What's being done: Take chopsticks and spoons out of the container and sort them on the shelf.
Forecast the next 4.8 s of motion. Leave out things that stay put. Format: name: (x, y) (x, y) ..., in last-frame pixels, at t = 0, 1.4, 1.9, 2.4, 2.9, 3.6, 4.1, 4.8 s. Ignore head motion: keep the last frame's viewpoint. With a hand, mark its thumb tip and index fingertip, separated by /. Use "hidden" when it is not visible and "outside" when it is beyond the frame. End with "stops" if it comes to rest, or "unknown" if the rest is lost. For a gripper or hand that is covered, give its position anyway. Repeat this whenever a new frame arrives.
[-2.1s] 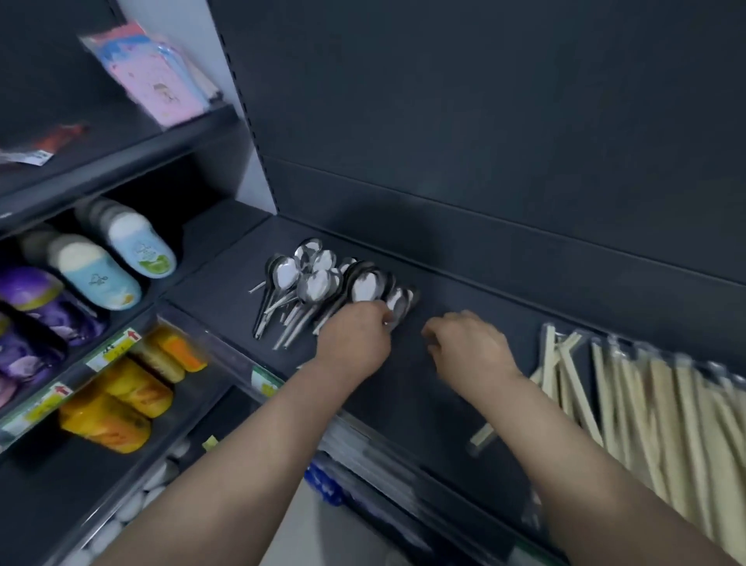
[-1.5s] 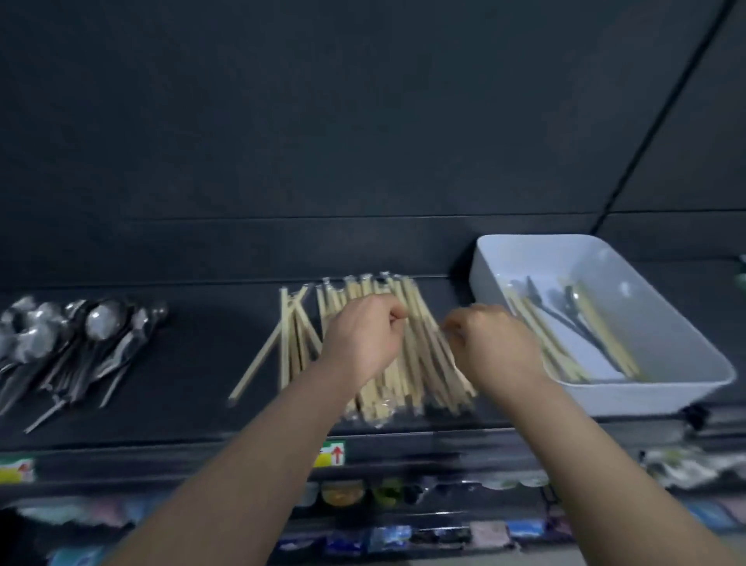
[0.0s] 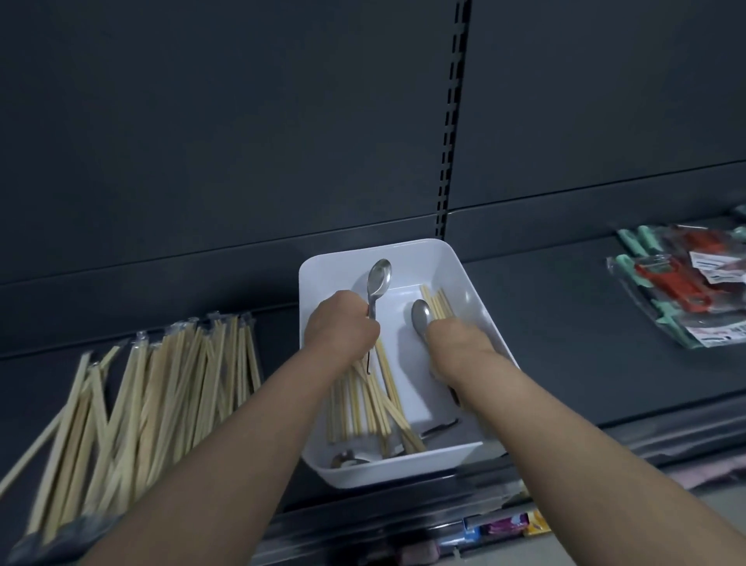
metal spoon: (375, 294) (355, 289) (368, 319) (333, 280) outside outside outside hidden
bunch of metal spoons: (425, 327) (424, 319) (408, 320) (397, 263) (4, 400) outside outside hidden
left hand: (360, 329)/(361, 333) (354, 325)/(349, 330) (382, 338)/(379, 342) (338, 299)/(341, 289) outside outside outside (163, 332)/(178, 334)
right hand: (444, 348)/(430, 317) (449, 362)/(456, 371) (425, 371)/(421, 372) (415, 292)/(410, 299) (98, 392)/(107, 406) outside outside (226, 353)/(234, 347)

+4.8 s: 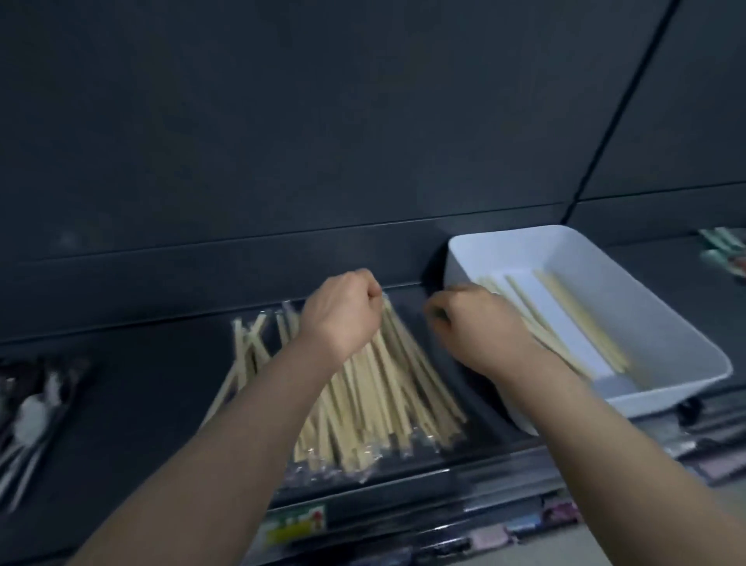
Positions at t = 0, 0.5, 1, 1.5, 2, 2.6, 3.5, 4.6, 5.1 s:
bunch of wrapped chopsticks: (530, 327) (530, 327) (528, 328) (524, 289) (378, 356) hidden hidden hidden hidden
wrapped chopstick pair: (530, 309) (530, 309) (530, 309) (546, 321) (437, 316) hidden hidden hidden hidden
few wrapped chopsticks: hidden (507, 355) (507, 355) (507, 355) (507, 355) (507, 355) (517, 340) (532, 291) (503, 259)
wrapped chopstick pair: hidden hidden hidden hidden hidden hidden (603, 307) (575, 315) (560, 262)
left hand: (372, 289)/(380, 294) (528, 311)/(518, 313) (529, 322)/(528, 319) (528, 282)/(517, 283) (380, 334)/(371, 342) (437, 290)/(439, 283) (516, 330)/(502, 307) (524, 298)/(520, 294) (508, 262)/(493, 269)
right hand: (434, 310)/(427, 308) (604, 308)/(579, 300) (598, 308)/(575, 304) (569, 329)/(567, 323) (466, 322)/(448, 304) (510, 300)/(489, 295) (614, 318)/(591, 320) (602, 331)/(585, 322) (577, 303)/(568, 295)

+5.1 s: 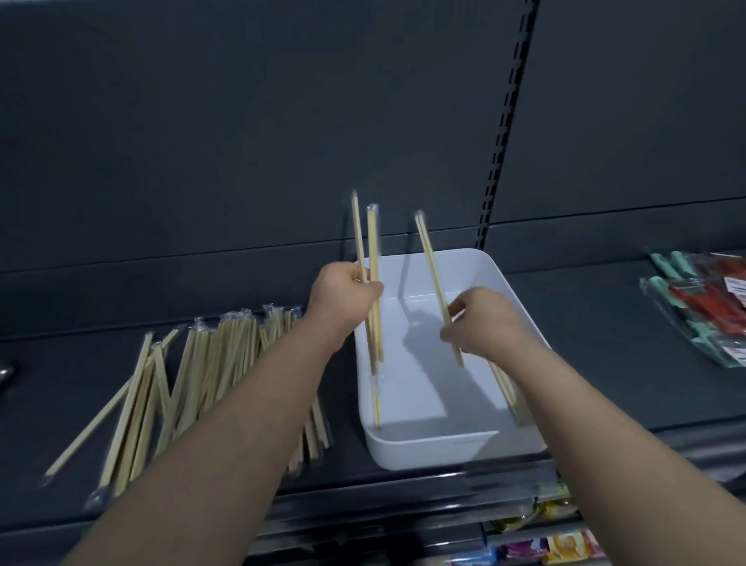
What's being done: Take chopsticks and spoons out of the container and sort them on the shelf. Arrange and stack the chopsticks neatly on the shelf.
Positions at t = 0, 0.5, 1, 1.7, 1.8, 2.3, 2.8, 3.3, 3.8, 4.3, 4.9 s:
white plastic container: (445, 362) (445, 362) (445, 362) (445, 362) (445, 362) (445, 362) (445, 362) (445, 362) (422, 361) (483, 321) (630, 331)
few wrapped chopsticks: (368, 286) (231, 374) hidden hidden hidden hidden hidden hidden hidden hidden hidden
wrapped chopstick pair: (439, 289) (287, 365) hidden hidden hidden hidden hidden hidden hidden hidden hidden
wrapped chopstick pair: (377, 391) hidden hidden (407, 359) (408, 359) (423, 293) (240, 340) hidden hidden hidden hidden
few wrapped chopsticks: (501, 379) (501, 379) (501, 379) (499, 351) (500, 351) (472, 333) (279, 321) hidden hidden hidden hidden
left hand: (377, 289)/(370, 295) (249, 361)/(233, 355) (317, 304)/(323, 298) (403, 347)/(405, 330) (405, 349)/(404, 333) (425, 306)/(415, 319) (250, 333)/(245, 335) (240, 336)/(245, 340) (367, 341)/(367, 359) (387, 307)/(397, 323) (536, 299)/(530, 322)
right hand: (449, 333)/(449, 324) (302, 378)/(299, 372) (379, 322)/(364, 310) (502, 354)/(491, 342) (499, 350)/(490, 337) (476, 344)/(474, 334) (290, 334)/(289, 336) (281, 336)/(281, 338) (498, 372)/(509, 348) (567, 329)/(585, 312) (623, 334)/(620, 324)

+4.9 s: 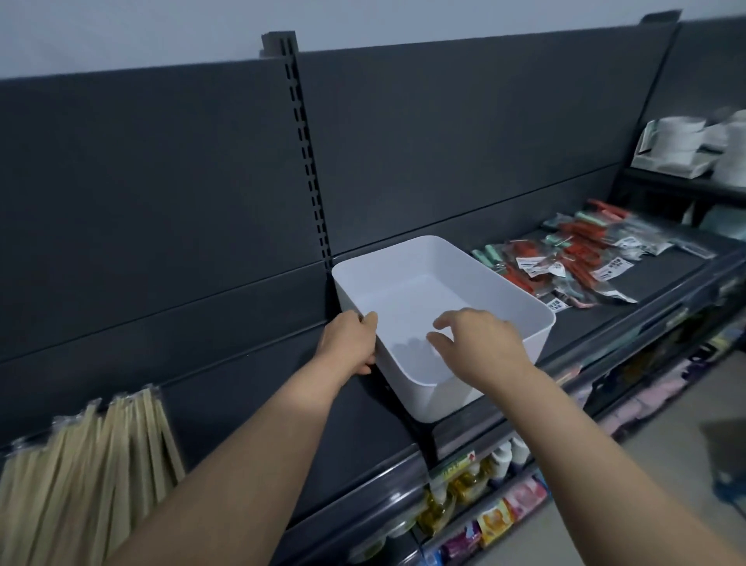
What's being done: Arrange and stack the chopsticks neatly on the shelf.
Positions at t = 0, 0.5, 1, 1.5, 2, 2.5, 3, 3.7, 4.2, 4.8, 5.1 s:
white plastic container: (437, 321) (257, 327) stops
large pile of wrapped chopsticks: (87, 484) (87, 484) (46, 530) (122, 494) (257, 431) (276, 423) stops
small bundle of wrapped chopsticks: hidden hidden hidden hidden hidden hidden (220, 437) outside outside (30, 528) (39, 532)
left hand: (370, 314)/(373, 335) (227, 399)/(218, 398) outside (74, 481)/(71, 479) (219, 423)/(206, 418) (151, 452)/(150, 443) (132, 455)/(136, 442) outside outside outside outside
right hand: (432, 325)/(434, 316) (246, 380)/(249, 382) (27, 527)/(100, 458) (88, 518)/(142, 440) (252, 428)/(274, 388) (196, 434)/(220, 416) (209, 430)/(218, 429) outside outside outside/(22, 500) (17, 552)/(65, 481)

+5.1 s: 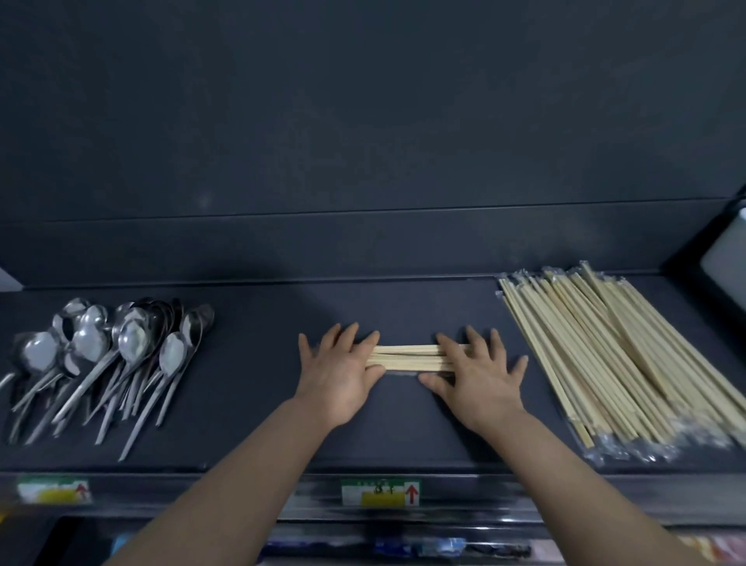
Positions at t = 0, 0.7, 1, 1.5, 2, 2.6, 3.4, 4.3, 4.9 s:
small bundle of wrapped chopsticks: (408, 358) (387, 323) (385, 299) stops
thick bundle of wrapped chopsticks: hidden hidden hidden hidden hidden (547, 339) (538, 335) (515, 269) (464, 294)
left hand: (382, 361)/(374, 324) (361, 323)/(361, 295) (363, 304)/(357, 273) (386, 318)/(385, 287) (535, 332)/(521, 333) (553, 320)/(553, 326) (564, 316)/(533, 315) (542, 261)/(531, 254) (495, 276)/(485, 261)
right hand: (419, 369)/(436, 329) (421, 324)/(415, 294) (415, 304)/(415, 274) (432, 323)/(423, 298) (617, 343)/(603, 318) (615, 351)/(625, 315) (677, 342)/(652, 322) (516, 309)/(515, 273) (449, 328)/(453, 278)

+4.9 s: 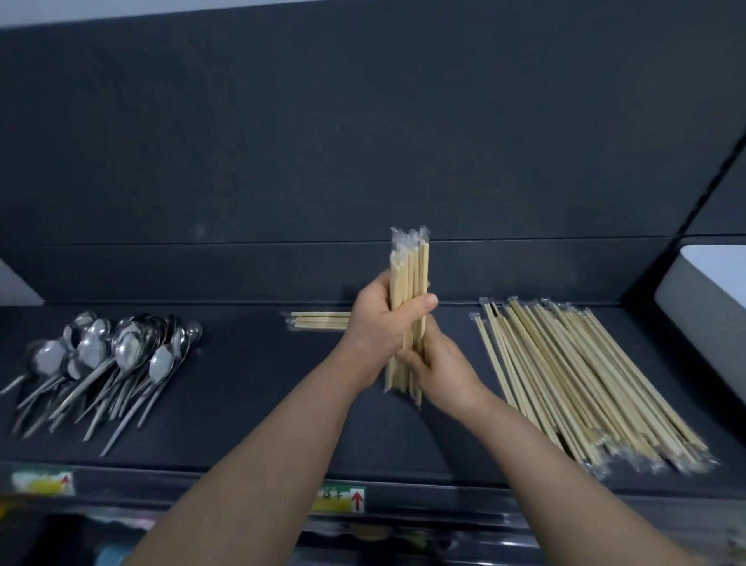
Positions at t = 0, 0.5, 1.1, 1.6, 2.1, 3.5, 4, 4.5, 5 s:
thick bundle of wrapped chopsticks: (408, 315) (349, 321) (341, 369) (346, 372) (342, 375) (348, 341) (348, 338) (348, 332) (354, 337)
left hand: (429, 299)/(423, 287) (350, 285)/(339, 288) (323, 371)/(317, 337) (324, 374)/(329, 340) (331, 383)/(327, 345) (322, 324)/(299, 303) (351, 351)/(336, 304) (352, 345)/(328, 308) (435, 340)/(443, 334)
right hand: (397, 346)/(404, 302) (383, 375)/(390, 359) (368, 385)/(373, 343) (385, 375)/(371, 349) (360, 395)/(375, 349) (380, 329)/(412, 306) (365, 354)/(383, 315) (370, 344)/(381, 307) (489, 384)/(476, 360)

